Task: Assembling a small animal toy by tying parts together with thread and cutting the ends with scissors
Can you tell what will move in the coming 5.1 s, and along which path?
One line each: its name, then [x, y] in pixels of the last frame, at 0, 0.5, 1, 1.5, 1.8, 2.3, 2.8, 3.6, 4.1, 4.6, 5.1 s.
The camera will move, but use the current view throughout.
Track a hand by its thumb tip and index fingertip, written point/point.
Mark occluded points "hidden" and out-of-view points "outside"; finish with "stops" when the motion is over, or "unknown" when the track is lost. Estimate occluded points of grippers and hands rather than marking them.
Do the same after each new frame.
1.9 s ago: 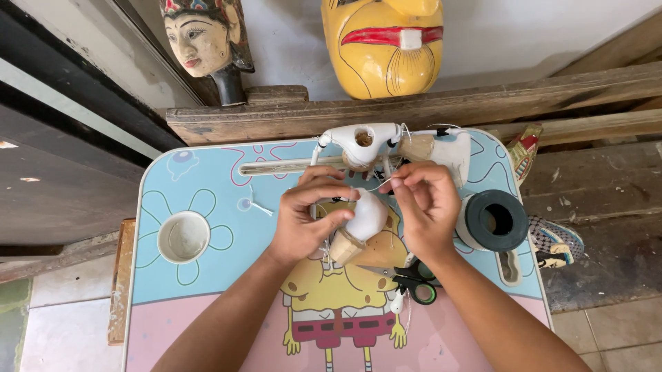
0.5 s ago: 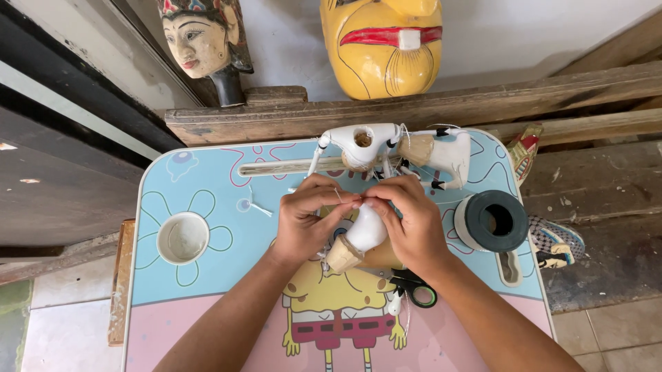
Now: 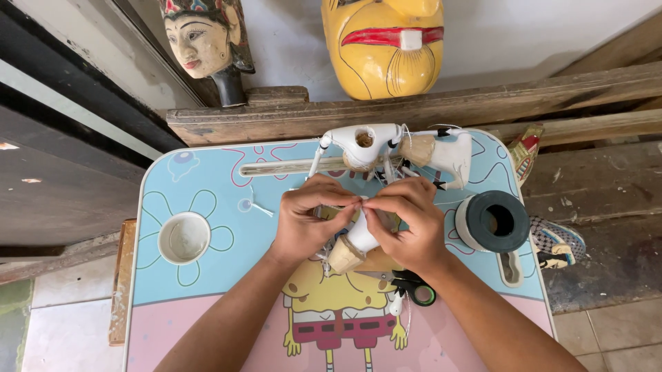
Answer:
white puppet torso with wooden base: [358, 239] [362, 235] [363, 238] [364, 239] [364, 239] [361, 225] [358, 220] [360, 218] [368, 218] [363, 231] [358, 237]
piece of white thread: [360, 200] [355, 196] [360, 199] [371, 201] [362, 200] [375, 189] [366, 183] [352, 179] [333, 188] hidden hidden
left hand: [358, 203]/[357, 200] [355, 198]/[347, 202] [354, 198]/[349, 210] [356, 202]/[353, 207] [356, 202]/[355, 203] [353, 198]/[334, 209] [336, 188]/[315, 193] [333, 182]/[313, 181] [343, 188]/[329, 183] [337, 202]/[338, 190] [352, 207]/[355, 200]
right hand: [370, 205]/[366, 204] [363, 206]/[359, 192] [367, 204]/[361, 196] [389, 190]/[380, 188] [371, 200]/[366, 198] [397, 181]/[391, 180] [411, 182]/[396, 170] [366, 220]/[373, 177] [369, 217]/[374, 183] [356, 227]/[365, 201] [355, 228]/[359, 205]

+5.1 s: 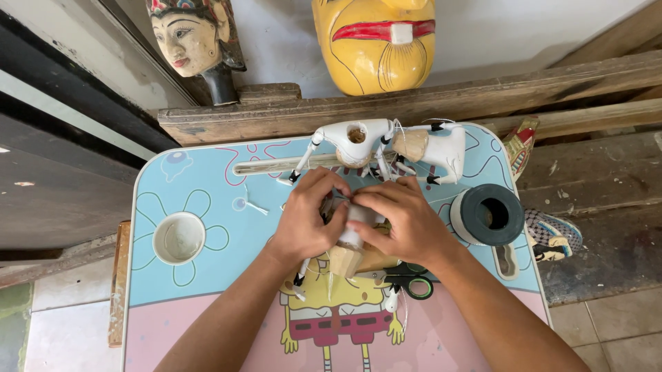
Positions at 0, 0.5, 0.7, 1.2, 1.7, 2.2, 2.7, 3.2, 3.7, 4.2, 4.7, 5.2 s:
black and green scissors: [399, 276] [399, 276] [399, 276] [398, 270] [468, 196] [481, 199] [485, 208] stops
jointed white puppet arm: [392, 296] [392, 296] [392, 296] [392, 296] [392, 296] [392, 296] [392, 296] [399, 269] [399, 272] [391, 284] [412, 272] [398, 250]
left hand: [347, 204]/[349, 196] [352, 206]/[356, 202] [345, 203]/[355, 202] [345, 204]/[356, 204] [344, 207]/[356, 204] [343, 207]/[355, 204] [344, 207]/[356, 204] [343, 208]/[356, 204] [342, 207]/[356, 204] [336, 202]/[354, 195] [328, 199]/[344, 203] [326, 204]/[344, 202]
right hand: [349, 225]/[353, 202] [394, 240]/[396, 233] [394, 297]/[395, 258] [397, 279]/[397, 268] [468, 208]/[462, 186] [466, 203]/[483, 181] [420, 238]/[436, 228] [419, 264]/[402, 265] [409, 276]/[407, 272] [395, 288]/[389, 290] [400, 266]/[378, 237] [395, 235]/[395, 206]

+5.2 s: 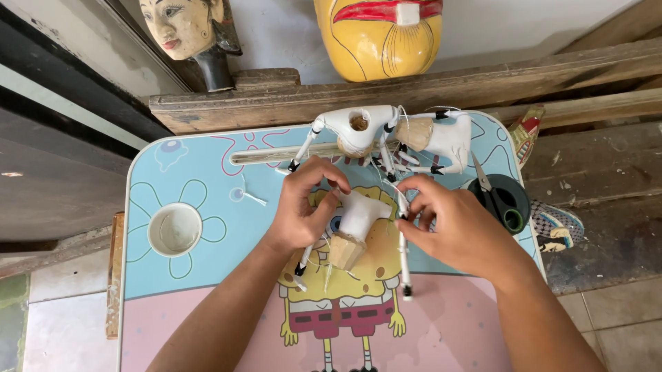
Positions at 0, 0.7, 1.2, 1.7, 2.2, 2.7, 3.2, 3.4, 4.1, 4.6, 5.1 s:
jointed white puppet arm: [402, 243] [393, 254] [382, 253] [382, 251] [370, 244] stops
piece of white thread: [383, 182] [379, 180] [379, 182] [379, 181] [378, 176] [377, 176] [379, 176] [380, 177] [382, 177] [381, 175] [360, 192]
left hand: [328, 194]/[346, 193] [327, 198]/[352, 187] [339, 200]/[358, 191] [359, 201]/[361, 191] [374, 210]/[368, 188] [372, 210]/[371, 197] [369, 210]/[367, 196] [367, 210]/[368, 196] [369, 209]/[369, 196] [369, 212]/[371, 191] [369, 206]/[372, 180]
right hand: [399, 227]/[399, 197] [394, 240]/[397, 212] [389, 238]/[393, 211] [392, 236]/[395, 206] [374, 234]/[368, 195] [375, 238]/[371, 191] [374, 187]/[386, 170] [373, 186]/[388, 172] [396, 168]/[388, 167] [393, 172]/[386, 169] [369, 196]/[367, 190]

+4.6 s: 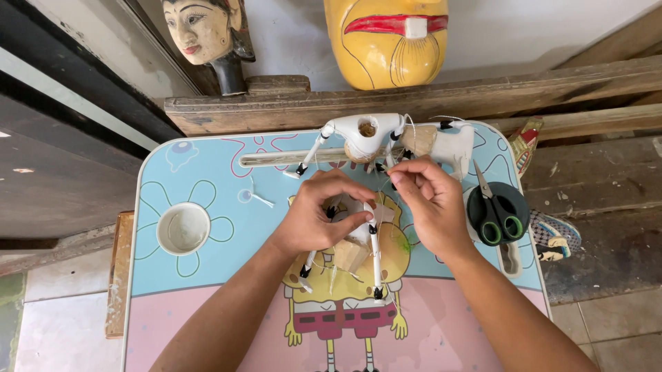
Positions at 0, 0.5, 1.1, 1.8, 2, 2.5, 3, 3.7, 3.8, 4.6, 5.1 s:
jointed white puppet arm: [375, 249] [376, 250] [387, 250] stops
piece of white thread: [386, 180] [366, 196] [375, 202] [384, 196] [383, 196] [383, 199] [377, 207] [377, 207] [379, 204] [382, 205] [369, 200]
right hand: [398, 177]/[391, 174] [374, 199]/[373, 194] [382, 201]/[374, 200] [394, 189]/[394, 184] [399, 189]/[393, 187] [396, 192]/[393, 189] [381, 212]/[375, 198] [387, 201]/[384, 201] [386, 200]/[382, 200] [394, 200]/[395, 203] [380, 206]/[373, 200]

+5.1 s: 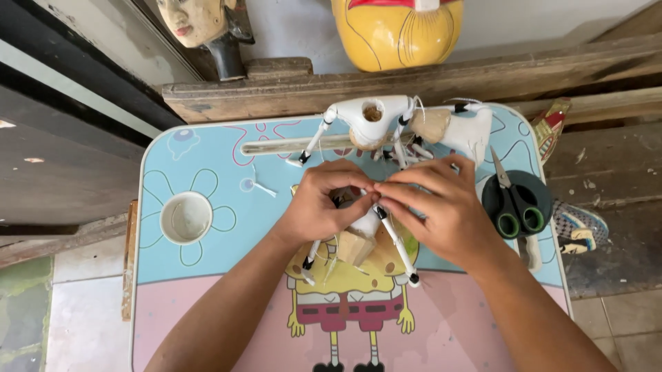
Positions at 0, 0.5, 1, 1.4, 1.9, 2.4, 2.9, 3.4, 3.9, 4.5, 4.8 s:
piece of white thread: [374, 190] [383, 191] [385, 188] [386, 185] [383, 185] [381, 186] [385, 182] [382, 183] hidden hidden hidden
left hand: [376, 197]/[377, 194] [376, 199]/[377, 168] [380, 201]/[374, 165] [379, 201]/[373, 166] [380, 204]/[376, 171] [380, 204]/[376, 172] [381, 203]/[377, 171] [381, 203]/[375, 172] [383, 202]/[377, 172] [377, 189]/[375, 177] [377, 191]/[375, 186]
right hand: [386, 196]/[378, 190] [392, 187]/[391, 190] [394, 185]/[393, 189] [394, 184]/[393, 188] [388, 186]/[390, 191] [391, 189]/[384, 191] [393, 195]/[385, 182] [398, 190]/[386, 189] [387, 209]/[381, 181] stops

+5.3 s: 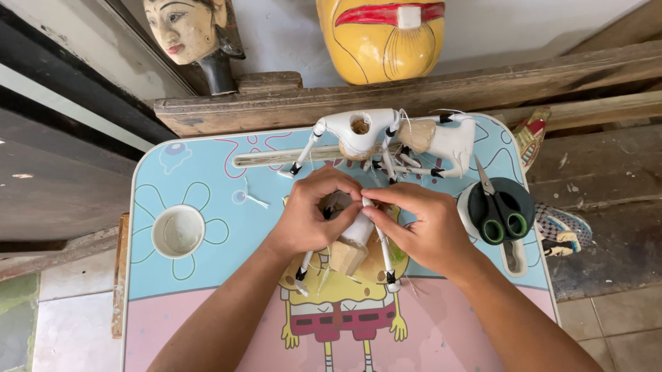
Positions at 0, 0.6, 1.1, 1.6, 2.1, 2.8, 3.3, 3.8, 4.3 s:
black and green scissors: [494, 203] [494, 203] [494, 203] [494, 203] [494, 203] [488, 188] [500, 199] [505, 149] [528, 150]
left hand: [362, 202]/[361, 201] [362, 194]/[364, 189] [363, 196]/[362, 193] [367, 205]/[364, 205] [362, 204]/[358, 206] stops
right hand: [370, 209]/[361, 192] [378, 200]/[376, 189] [370, 203]/[371, 192] [368, 206]/[372, 196] [388, 201]/[384, 195] [476, 185]/[504, 162] [486, 171]/[495, 168] [507, 145]/[506, 144] [534, 147]/[525, 145]

